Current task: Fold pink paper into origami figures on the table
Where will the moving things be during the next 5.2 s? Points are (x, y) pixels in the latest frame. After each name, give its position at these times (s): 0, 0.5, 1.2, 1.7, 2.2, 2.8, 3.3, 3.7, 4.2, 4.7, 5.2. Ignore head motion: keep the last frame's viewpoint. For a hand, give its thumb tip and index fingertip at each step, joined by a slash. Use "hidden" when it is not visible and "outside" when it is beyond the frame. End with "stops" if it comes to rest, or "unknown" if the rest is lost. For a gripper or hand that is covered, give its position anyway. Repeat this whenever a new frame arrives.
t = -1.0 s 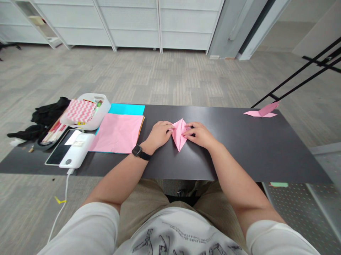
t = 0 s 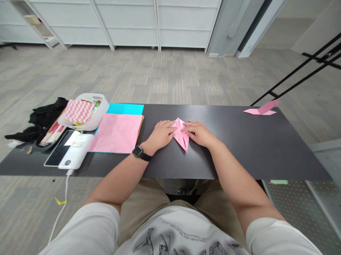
left hand: (175, 133)/(178, 130) (176, 135)/(180, 132) (174, 131)/(178, 124) (174, 129)/(177, 119) (177, 131)/(179, 124) (181, 135)/(183, 126) (185, 144)/(183, 131) (186, 148)/(184, 133) (188, 149)/(185, 134) (187, 151)/(188, 138) (183, 156)/(190, 146)
right hand: (187, 133)/(180, 131) (188, 132)/(178, 129) (188, 133)/(177, 132) (188, 133)/(178, 131) (188, 132)/(179, 129) (190, 130)/(182, 126) (190, 131)/(181, 126) (190, 131)/(181, 126) (186, 140)/(182, 125) (187, 141)/(184, 123) (186, 136)/(184, 124)

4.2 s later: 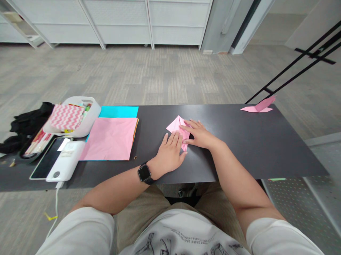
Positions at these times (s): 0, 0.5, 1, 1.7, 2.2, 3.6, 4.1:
partly folded pink origami paper: (181, 132) (181, 131) (180, 131) (180, 131) (180, 134) (180, 124) (184, 133)
left hand: (186, 152)/(183, 136) (185, 154)/(186, 140) (182, 160)/(188, 149) (184, 157)/(188, 153) (179, 141)/(180, 135) (178, 127)/(172, 116) (174, 132)/(175, 132)
right hand: (184, 142)/(179, 126) (186, 143)/(181, 124) (184, 138)/(181, 125) (185, 135)/(181, 123) (183, 134)/(181, 123) (188, 121)/(187, 121) (189, 124)/(188, 112)

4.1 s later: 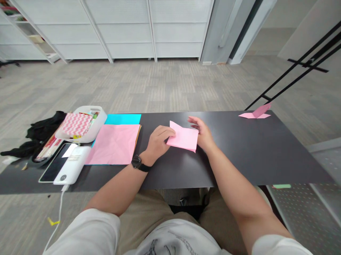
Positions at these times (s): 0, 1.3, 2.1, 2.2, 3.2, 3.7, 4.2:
left hand: (173, 137)/(175, 138) (181, 147)/(181, 143) (181, 148)/(188, 143) (182, 149)/(188, 142) (176, 148)/(186, 141) (178, 149)/(183, 147) (179, 153)/(184, 145)
right hand: (188, 130)/(187, 119) (187, 134)/(182, 130) (193, 138)/(187, 136) (192, 137)/(187, 133) (188, 140)/(184, 139) (188, 138)/(186, 140) (187, 137)/(186, 139)

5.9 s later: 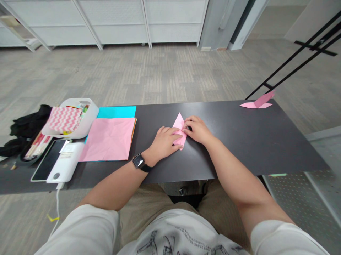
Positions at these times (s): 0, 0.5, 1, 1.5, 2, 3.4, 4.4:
left hand: (182, 147)/(183, 138) (182, 146)/(184, 135) (179, 142)/(184, 134) (175, 139)/(184, 136) (178, 140)/(184, 134) (179, 145)/(182, 130) (172, 136)/(178, 136)
right hand: (183, 130)/(183, 131) (184, 128)/(185, 121) (185, 128)/(186, 120) (183, 135)/(184, 121) (180, 149)/(179, 121) (183, 131)/(180, 126) (184, 132)/(180, 126)

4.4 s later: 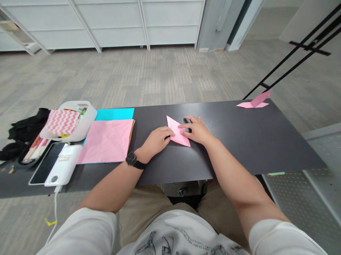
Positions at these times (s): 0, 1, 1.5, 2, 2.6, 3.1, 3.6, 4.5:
left hand: (170, 137)/(176, 137) (171, 134)/(169, 134) (171, 132)/(169, 132) (170, 132)/(175, 129) (168, 141)/(178, 138) (168, 146)/(178, 146) (172, 146)/(178, 146) (170, 131)/(171, 127)
right hand: (182, 133)/(178, 127) (180, 139)/(177, 132) (179, 138)/(174, 133) (182, 135)/(177, 132) (182, 135)/(176, 131) (182, 134)/(177, 131) (182, 135)/(176, 131) (181, 136)/(175, 134)

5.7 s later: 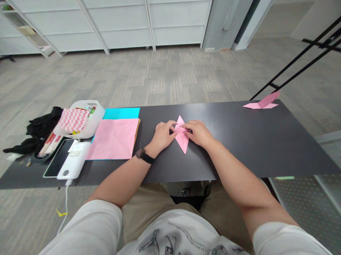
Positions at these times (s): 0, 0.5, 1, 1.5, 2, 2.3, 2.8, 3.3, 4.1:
left hand: (176, 133)/(178, 128) (177, 131)/(177, 133) (174, 129)/(176, 130) (171, 135)/(178, 136) (172, 140)/(181, 139) (171, 139)/(178, 137) (173, 133)/(174, 129) (174, 131)/(172, 132) (175, 131)/(178, 131)
right hand: (185, 132)/(180, 129) (182, 131)/(182, 133) (184, 130)/(181, 130) (186, 132)/(181, 133) (188, 131)/(182, 132) (193, 130)/(186, 131) (189, 131)/(185, 130) (186, 129)/(185, 130) (185, 125)/(186, 132)

